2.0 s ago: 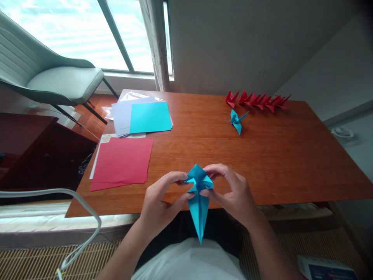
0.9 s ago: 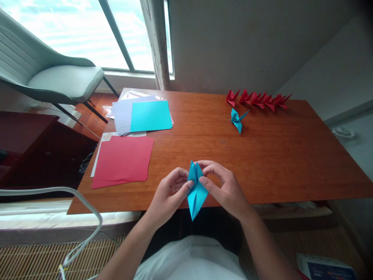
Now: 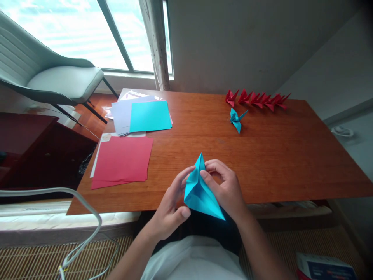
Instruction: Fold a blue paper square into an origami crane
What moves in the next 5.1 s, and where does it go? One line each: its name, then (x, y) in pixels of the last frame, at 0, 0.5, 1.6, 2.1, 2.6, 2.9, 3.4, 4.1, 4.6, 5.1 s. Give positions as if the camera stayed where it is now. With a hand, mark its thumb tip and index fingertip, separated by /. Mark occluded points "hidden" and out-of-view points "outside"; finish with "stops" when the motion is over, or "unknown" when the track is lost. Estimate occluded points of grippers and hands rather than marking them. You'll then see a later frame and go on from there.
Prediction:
partly folded blue origami crane: (200, 191) (199, 189) (200, 184) (201, 177) (198, 182) (194, 176) (186, 175) (191, 184) (192, 186) (192, 189)
left hand: (188, 212)/(194, 170) (193, 193)/(191, 176) (189, 177)/(193, 172) (196, 193)/(200, 176) (198, 197)/(206, 186) (193, 185)/(197, 180) (177, 179)/(181, 178) (182, 189)/(185, 189) (185, 192)/(187, 193) (185, 195)/(188, 195)
right hand: (202, 172)/(201, 176) (200, 175)/(202, 174) (196, 172)/(202, 178) (197, 165)/(202, 173) (192, 166)/(194, 167) (198, 160)/(195, 155) (199, 169)/(196, 164) (192, 167)/(190, 163) (195, 165)/(189, 159) (193, 172)/(188, 165)

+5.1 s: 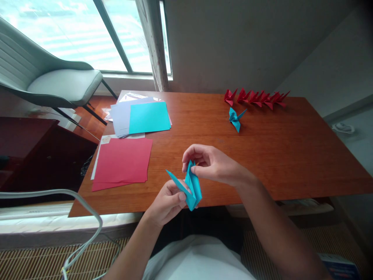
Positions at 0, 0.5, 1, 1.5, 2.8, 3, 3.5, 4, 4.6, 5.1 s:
partly folded blue origami crane: (192, 189) (192, 189) (193, 189) (195, 184) (195, 178) (196, 180) (197, 179) (196, 180) (195, 177) (198, 177)
left hand: (185, 195)/(187, 195) (185, 196)/(187, 196) (187, 197)/(190, 195) (191, 190)/(194, 188) (187, 188)/(193, 186) (187, 189)/(194, 189) (190, 190)/(195, 190) (188, 191)/(194, 191) (186, 187)/(191, 186) (188, 185)/(192, 184)
right hand: (193, 173)/(187, 165) (193, 167)/(186, 160) (192, 167)/(184, 160) (191, 170)/(187, 153) (211, 171)/(208, 168) (209, 174)/(207, 172) (209, 177)/(205, 174) (210, 177)/(206, 178) (213, 169)/(209, 171) (213, 174)/(213, 178)

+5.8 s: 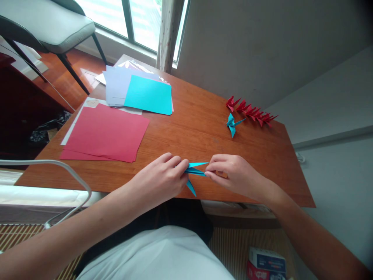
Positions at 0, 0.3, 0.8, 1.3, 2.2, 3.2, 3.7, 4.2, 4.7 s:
partly folded blue origami crane: (192, 171) (195, 170) (197, 169) (197, 166) (203, 159) (205, 163) (208, 171) (210, 173) (210, 173)
left hand: (183, 174)/(182, 177) (186, 174)/(182, 177) (187, 171)/(183, 175) (186, 168)/(183, 173) (194, 167)/(197, 168) (194, 173)/(201, 174) (199, 182)/(210, 181) (203, 184)/(215, 186) (202, 184)/(213, 185)
right hand: (207, 173)/(208, 179) (209, 174)/(207, 177) (210, 172)/(211, 177) (212, 169)/(210, 170) (213, 156)/(211, 156) (216, 158)/(214, 157) (219, 161)/(217, 161) (219, 164)/(218, 163) (223, 165)/(219, 166)

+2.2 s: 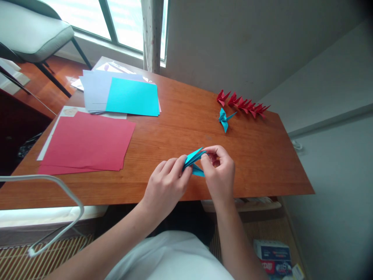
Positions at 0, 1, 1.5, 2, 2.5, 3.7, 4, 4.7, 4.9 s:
partly folded blue origami crane: (194, 160) (195, 164) (199, 172) (201, 174) (201, 174) (200, 178) (201, 180) stops
left hand: (185, 169)/(189, 169) (186, 176)/(194, 175) (191, 184)/(203, 182) (194, 187)/(207, 187) (194, 187)/(205, 186) (192, 190)/(201, 190) (193, 192)/(201, 191) (195, 193)/(201, 193) (196, 194)/(202, 194)
right hand: (203, 155)/(202, 156) (205, 158)/(204, 157) (209, 161)/(206, 161) (209, 163)/(208, 163) (213, 165)/(209, 166) (210, 171)/(211, 168) (211, 173)/(212, 172) stops

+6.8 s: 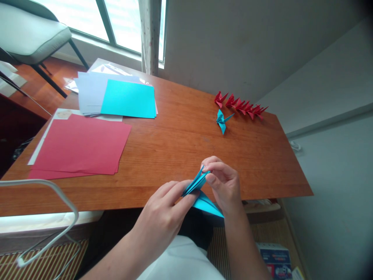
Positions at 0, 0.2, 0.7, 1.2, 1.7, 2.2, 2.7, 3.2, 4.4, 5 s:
right hand: (205, 176)/(205, 173) (209, 172)/(207, 174) (207, 176)/(205, 174) (207, 177)/(203, 180) (205, 178)/(204, 179) (203, 177)/(204, 178) (201, 181)/(204, 180) (200, 180)/(203, 176) (202, 180)/(203, 181) (205, 177)/(204, 180)

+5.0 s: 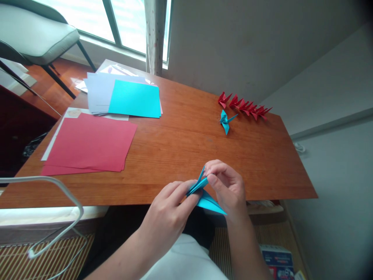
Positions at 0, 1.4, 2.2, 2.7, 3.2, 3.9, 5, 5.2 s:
partly folded blue origami crane: (200, 188) (192, 185) (190, 177) (186, 170) (186, 170) (191, 183) (189, 193) (189, 192)
left hand: (194, 199)/(202, 198) (183, 193)/(191, 191) (194, 183)/(190, 169) (188, 177)/(193, 176) (194, 184)/(192, 172) (185, 187)/(190, 173) (180, 188)/(192, 175) (181, 189)/(188, 169)
right hand: (209, 176)/(208, 178) (203, 189)/(200, 179) (195, 166)/(193, 158) (198, 163)/(191, 162) (198, 176)/(195, 174) (200, 184)/(197, 180) (197, 184)/(188, 175) (199, 183)/(193, 173)

